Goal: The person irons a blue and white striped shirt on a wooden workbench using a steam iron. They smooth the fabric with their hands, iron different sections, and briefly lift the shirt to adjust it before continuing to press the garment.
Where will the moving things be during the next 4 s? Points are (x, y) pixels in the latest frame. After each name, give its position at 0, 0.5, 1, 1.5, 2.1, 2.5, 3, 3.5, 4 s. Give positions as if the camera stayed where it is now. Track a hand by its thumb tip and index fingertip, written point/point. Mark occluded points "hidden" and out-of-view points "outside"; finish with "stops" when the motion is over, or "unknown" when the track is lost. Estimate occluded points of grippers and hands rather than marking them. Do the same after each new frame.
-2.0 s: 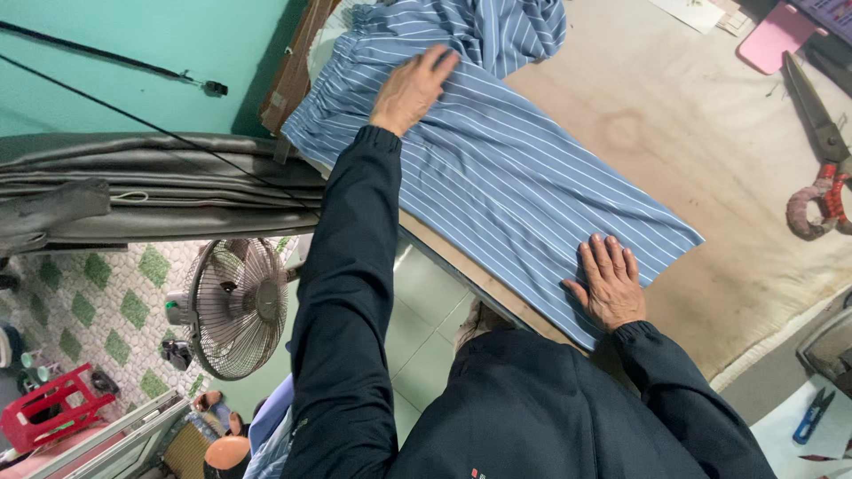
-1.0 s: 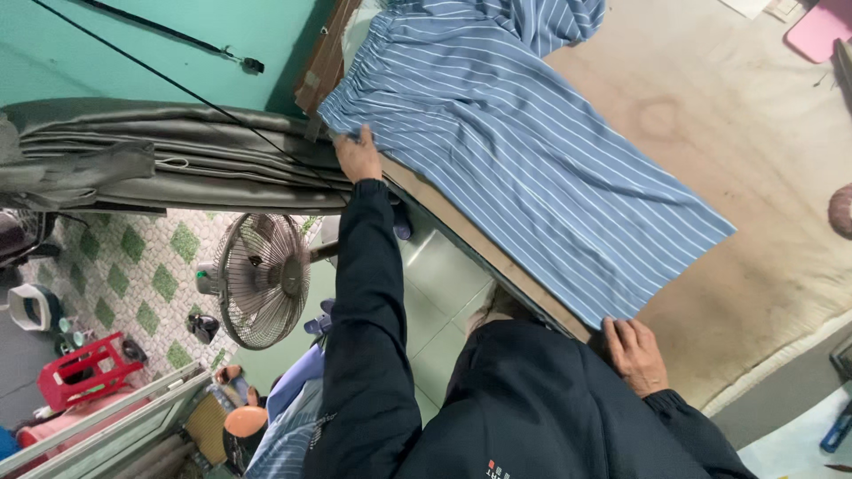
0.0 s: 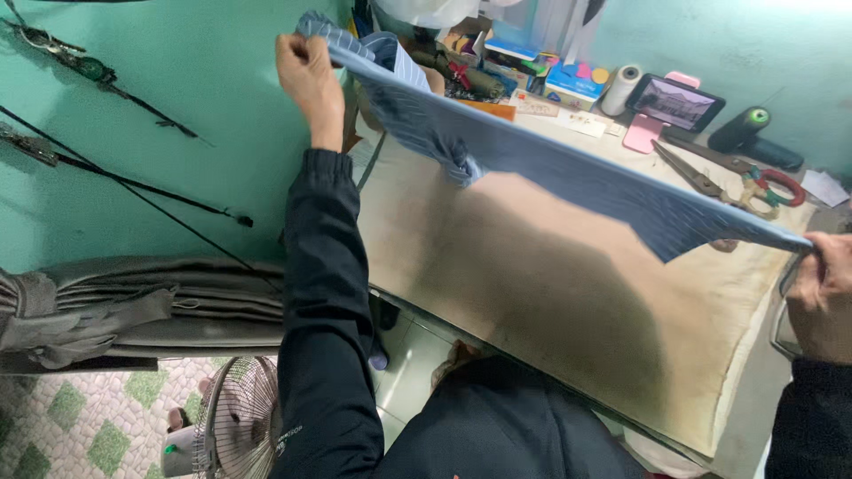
blue and white striped garment: (532, 153) (518, 212) (505, 242) (503, 244) (508, 239) (508, 245) (508, 239) (507, 238) (510, 251)
left hand: (314, 38)/(306, 57) (359, 196)/(357, 207) (356, 245)/(350, 256) (479, 259)/(471, 233) (479, 278)/(475, 247) (476, 286)/(465, 251) (445, 245)/(444, 224) (431, 252)/(411, 228) (520, 308)/(512, 269)
right hand: (813, 263)/(804, 248) (695, 349)/(687, 340) (659, 385)/(642, 377) (592, 341)/(605, 311) (587, 346)/(607, 305) (589, 348)/(607, 308) (568, 354)/(578, 312) (567, 352)/(578, 311) (608, 374)/(624, 332)

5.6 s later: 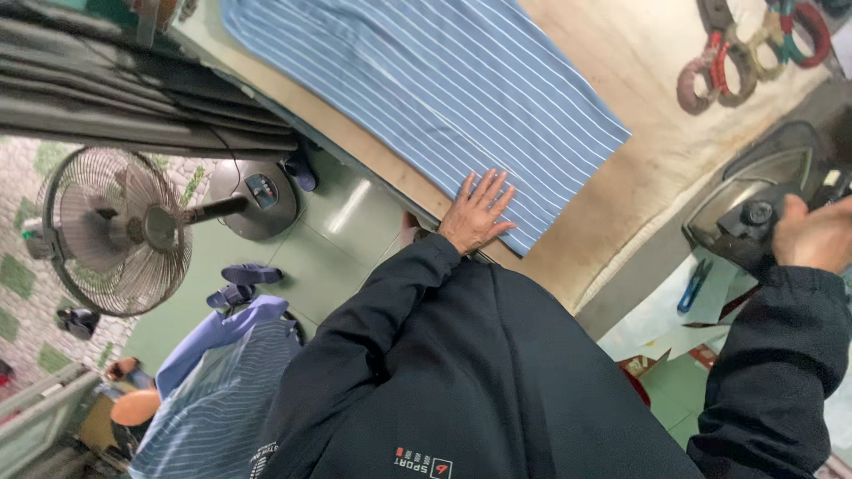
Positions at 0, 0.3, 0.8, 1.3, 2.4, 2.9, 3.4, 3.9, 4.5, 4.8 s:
blue and white striped garment: (446, 87) (441, 87) (420, 61) (385, 39) outside outside outside outside (397, 39) (414, 54)
steam iron with hose: (759, 213) (705, 222) (492, 192) (435, 136) (325, 54) (287, 22) (253, 16) (286, 55) (527, 194) (522, 178)
left hand: (522, 229)/(519, 188) (445, 166)/(438, 139) (452, 152)/(448, 105) (413, 109)/(409, 74) (349, 52)/(340, 24) (319, 29)/outside (293, 39)/outside (301, 18)/outside (310, 21)/outside (313, 19)/outside
right hand: (793, 193)/(851, 201) (723, 191)/(741, 199) (509, 208)/(536, 203) (477, 156)/(509, 147) (396, 102)/(425, 90) (355, 65)/(379, 45) (328, 47)/(356, 36) (352, 91)/(371, 61) (563, 236)/(581, 227) (547, 217)/(572, 202)

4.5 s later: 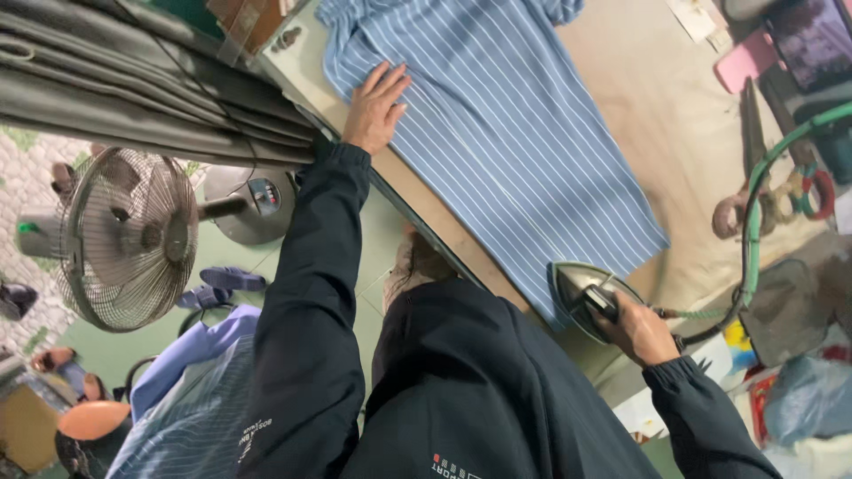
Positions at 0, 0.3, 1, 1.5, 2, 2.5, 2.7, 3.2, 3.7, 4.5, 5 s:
blue and white striped garment: (493, 133) (500, 146) (501, 125) (521, 123) (521, 142) (517, 153) (512, 150) (514, 143) (515, 156) (611, 144) (618, 138)
steam iron with hose: (592, 299) (587, 287) (605, 300) (592, 260) (655, 313) (766, 336) (785, 341) stops
left hand: (413, 100)/(420, 70) (416, 98)/(422, 71) (414, 99)/(424, 74) (502, 183)/(508, 153) (498, 181)/(509, 156) (366, 143)/(377, 108) (375, 137)/(388, 110) (436, 94)/(457, 85) (464, 83)/(493, 74) outside (481, 26)/(481, 31)
right hand: (597, 324)/(612, 318) (586, 306)/(608, 295) (606, 313)/(625, 311) (579, 275)/(604, 267) (665, 309)/(677, 303) (778, 284)/(753, 301) (732, 318)/(772, 320) (644, 245)/(672, 239) (649, 247)/(693, 232) (748, 307)/(771, 282) (633, 326)/(649, 309)

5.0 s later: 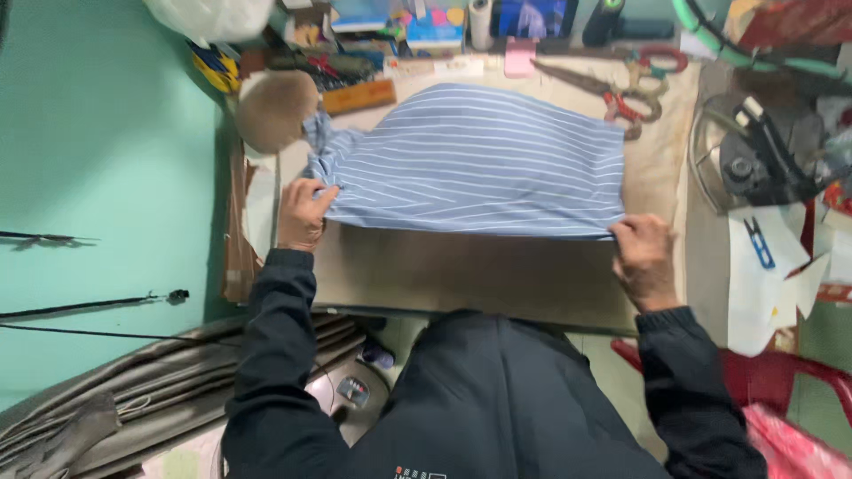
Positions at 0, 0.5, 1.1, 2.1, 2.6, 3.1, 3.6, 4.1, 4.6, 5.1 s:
blue and white striped garment: (459, 166) (445, 221) (444, 224) (452, 223) (453, 199) (445, 205) (439, 205) (451, 213) (461, 215) (474, 217)
left hand: (338, 190)/(340, 192) (347, 263)/(358, 240) (573, 271)/(570, 269) (444, 179)/(442, 172) (481, 166)/(487, 153) (441, 214)/(437, 195) (560, 277)/(554, 278) (589, 292)/(583, 292) (603, 298)/(597, 297) (446, 257)/(419, 259)
right hand: (620, 250)/(608, 230) (575, 300)/(567, 285) (606, 185)/(609, 186) (597, 190)/(603, 194) (623, 195)/(629, 201) (576, 261)/(583, 266) (608, 206)/(618, 204) (606, 173)/(613, 172) (608, 175)/(619, 171) (570, 247)/(569, 234)

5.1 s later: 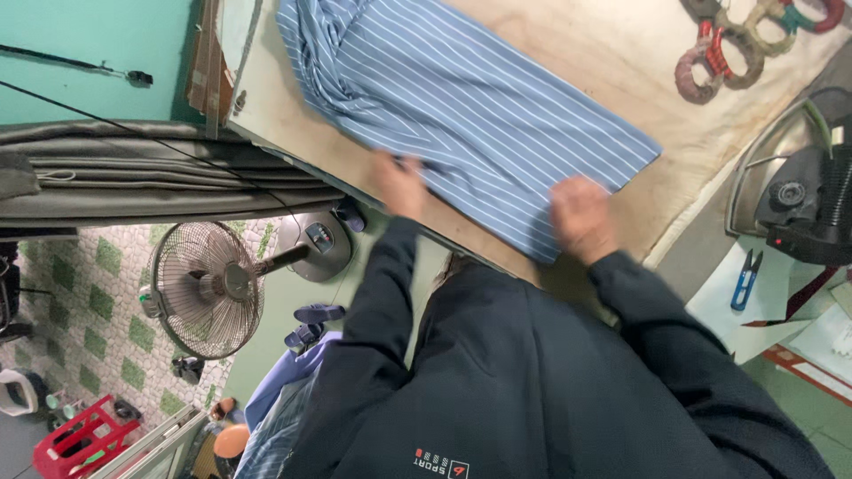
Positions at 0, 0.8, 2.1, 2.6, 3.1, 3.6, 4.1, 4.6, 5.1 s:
blue and white striped garment: (459, 120) (459, 114) (402, 39) (454, 60) (448, 61) (419, 42) (435, 97) stops
left hand: (413, 153)/(383, 143) (294, 68)/(303, 72) outside (389, 9)/outside outside outside (275, 93)/(256, 69) (317, 52)/(314, 53) (329, 85)/(323, 84)
right hand: (546, 197)/(552, 183) (528, 261)/(519, 244) (619, 246)/(617, 236) (635, 266)/(638, 255) (664, 247)/(668, 241) (649, 226)/(646, 206) (564, 226)/(581, 216) (563, 232)/(580, 239) (561, 228)/(569, 231)

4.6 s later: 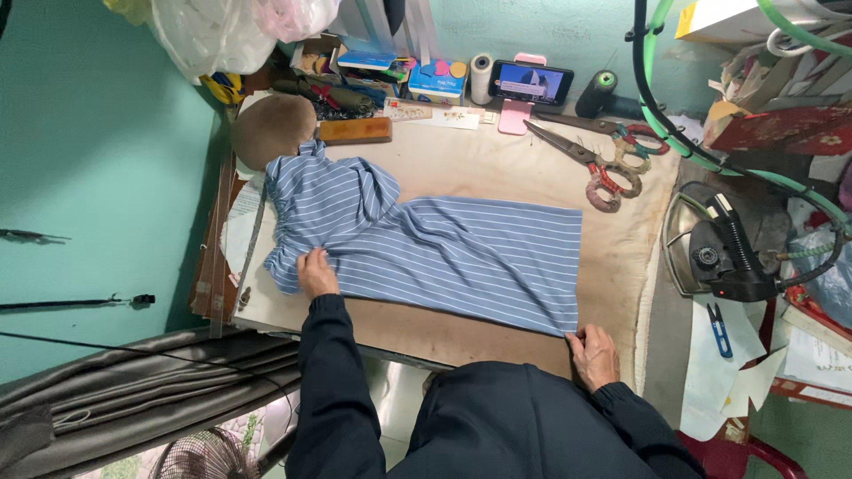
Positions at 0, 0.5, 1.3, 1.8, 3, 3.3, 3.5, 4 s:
blue and white striped garment: (426, 255) (425, 256) (427, 257) (424, 260) (417, 255) (402, 216) (412, 194) (435, 243)
left hand: (323, 244)/(320, 246) (333, 266)/(328, 266) (304, 290)/(296, 291) (304, 308)/(298, 310) (280, 273)/(283, 278) (241, 162)/(242, 171) (217, 133)/(222, 138) (314, 261)/(309, 262)
right hand: (562, 336)/(578, 337) (560, 332)/(567, 333) (553, 337)/(565, 341) (550, 331)/(562, 340) (572, 323)/(571, 326) (613, 227)/(615, 239) (654, 208)/(654, 223) (583, 322)/(591, 325)

